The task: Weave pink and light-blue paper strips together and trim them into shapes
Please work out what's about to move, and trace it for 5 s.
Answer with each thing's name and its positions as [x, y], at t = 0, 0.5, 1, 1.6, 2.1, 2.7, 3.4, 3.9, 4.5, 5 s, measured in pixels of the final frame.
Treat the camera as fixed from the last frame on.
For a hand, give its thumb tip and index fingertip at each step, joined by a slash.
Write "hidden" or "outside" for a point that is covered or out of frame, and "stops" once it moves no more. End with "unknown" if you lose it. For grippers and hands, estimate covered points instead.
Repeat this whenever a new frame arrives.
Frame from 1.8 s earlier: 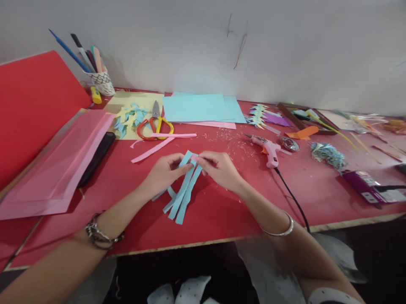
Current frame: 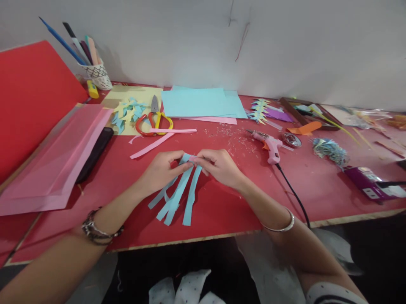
woven pink and light-blue paper strips: [182, 183] [182, 184] [182, 186] [182, 186] [182, 187] [185, 188] [193, 175] [193, 173] stops
left hand: [193, 162]/[185, 170] [193, 163]/[187, 169] [193, 164]/[184, 169] [190, 165]/[186, 170] [193, 162]/[193, 160] [192, 160]/[189, 159] [187, 152]/[181, 157] [185, 152]/[183, 158] [189, 155]/[188, 160] [188, 155]/[189, 159]
right hand: [192, 159]/[201, 170] [194, 159]/[198, 169] [194, 160]/[193, 167] [194, 161]/[195, 167] [193, 163]/[196, 170] [194, 164]/[199, 168] [224, 130]/[217, 135] [190, 157]/[189, 158] [194, 155]/[197, 165] [193, 157]/[200, 168]

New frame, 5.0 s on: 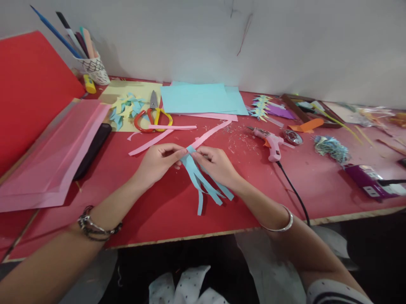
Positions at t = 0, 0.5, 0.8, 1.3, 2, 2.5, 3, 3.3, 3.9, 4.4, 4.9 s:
woven pink and light-blue paper strips: [196, 171] [195, 171] [195, 172] [195, 171] [191, 158] [198, 164] [192, 174] [194, 182] [189, 184] stops
left hand: [188, 152]/[188, 156] [187, 152]/[188, 156] [187, 152]/[189, 155] [186, 151]/[186, 156] [174, 143]/[174, 146] [183, 146]/[183, 152] [173, 166]/[171, 173] [172, 182]/[167, 189] [170, 183]/[170, 182] [172, 188]/[174, 184] [171, 198]/[175, 197]
right hand: [193, 154]/[199, 165] [192, 154]/[199, 166] [192, 155]/[195, 166] [192, 158]/[198, 167] [201, 157]/[207, 165] [187, 167]/[186, 167] [208, 183]/[215, 185] [221, 183]/[224, 184] [211, 176]/[201, 176] [190, 193]/[184, 185] [197, 189]/[192, 189]

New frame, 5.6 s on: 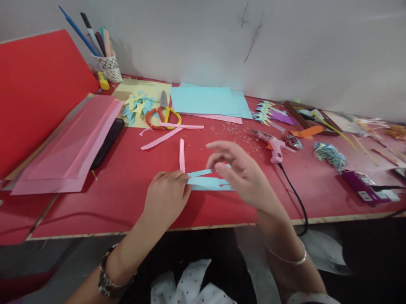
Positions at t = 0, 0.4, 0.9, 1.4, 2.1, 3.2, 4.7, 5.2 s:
left hand: [184, 182]/[185, 186] [182, 180]/[182, 188] [189, 183]/[184, 187] [196, 181]/[184, 188] [189, 179]/[183, 188] [187, 179]/[182, 173] [185, 179]/[185, 187] [187, 178]/[186, 182]
right hand: [213, 169]/[204, 153] [223, 186]/[216, 178] [215, 177]/[203, 181] [202, 180]/[191, 186] [222, 171]/[216, 171] [219, 163]/[215, 165] [216, 183]/[207, 181] [206, 177]/[205, 180]

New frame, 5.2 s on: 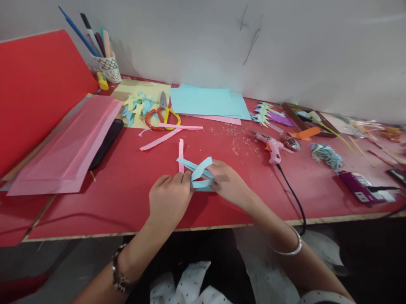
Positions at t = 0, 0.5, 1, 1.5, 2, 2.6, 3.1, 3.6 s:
left hand: [186, 179]/[185, 182] [185, 180]/[187, 173] stops
right hand: [205, 177]/[204, 181] [211, 182]/[202, 182] [203, 182]/[193, 177] [207, 185]/[194, 179] [209, 190]/[195, 181] [209, 187]/[194, 186] [205, 185]/[200, 182] [212, 168]/[204, 164]

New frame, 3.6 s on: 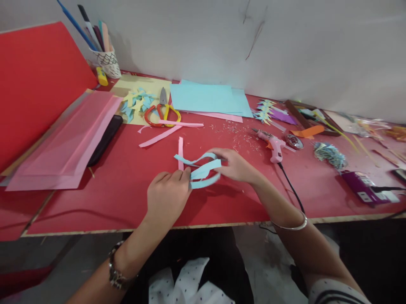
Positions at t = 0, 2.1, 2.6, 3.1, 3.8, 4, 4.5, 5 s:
left hand: [184, 177]/[187, 173] [184, 178]/[186, 173] [181, 187]/[185, 163] [180, 189]/[185, 168] [179, 174]/[176, 152] [182, 176]/[177, 155] [182, 176]/[176, 152] [174, 169]/[173, 150]

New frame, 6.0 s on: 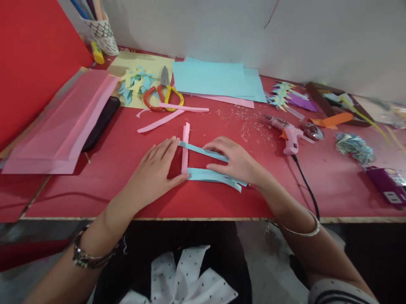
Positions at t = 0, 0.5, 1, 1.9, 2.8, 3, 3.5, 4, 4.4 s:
left hand: [186, 171]/[178, 141] [187, 171]/[180, 143] [186, 168]/[180, 140] [170, 157]/[184, 145] [191, 179]/[191, 170] [190, 176]/[190, 170] [182, 173]/[190, 164] [181, 169]/[190, 164] [186, 170]/[191, 164]
right hand: [208, 163]/[204, 152] [213, 156]/[204, 149] [213, 154]/[205, 153] [211, 156]/[209, 157] [215, 150]/[213, 153] [214, 152]/[213, 154] [217, 156]/[209, 151] [222, 153]/[210, 142] [224, 156]/[210, 145]

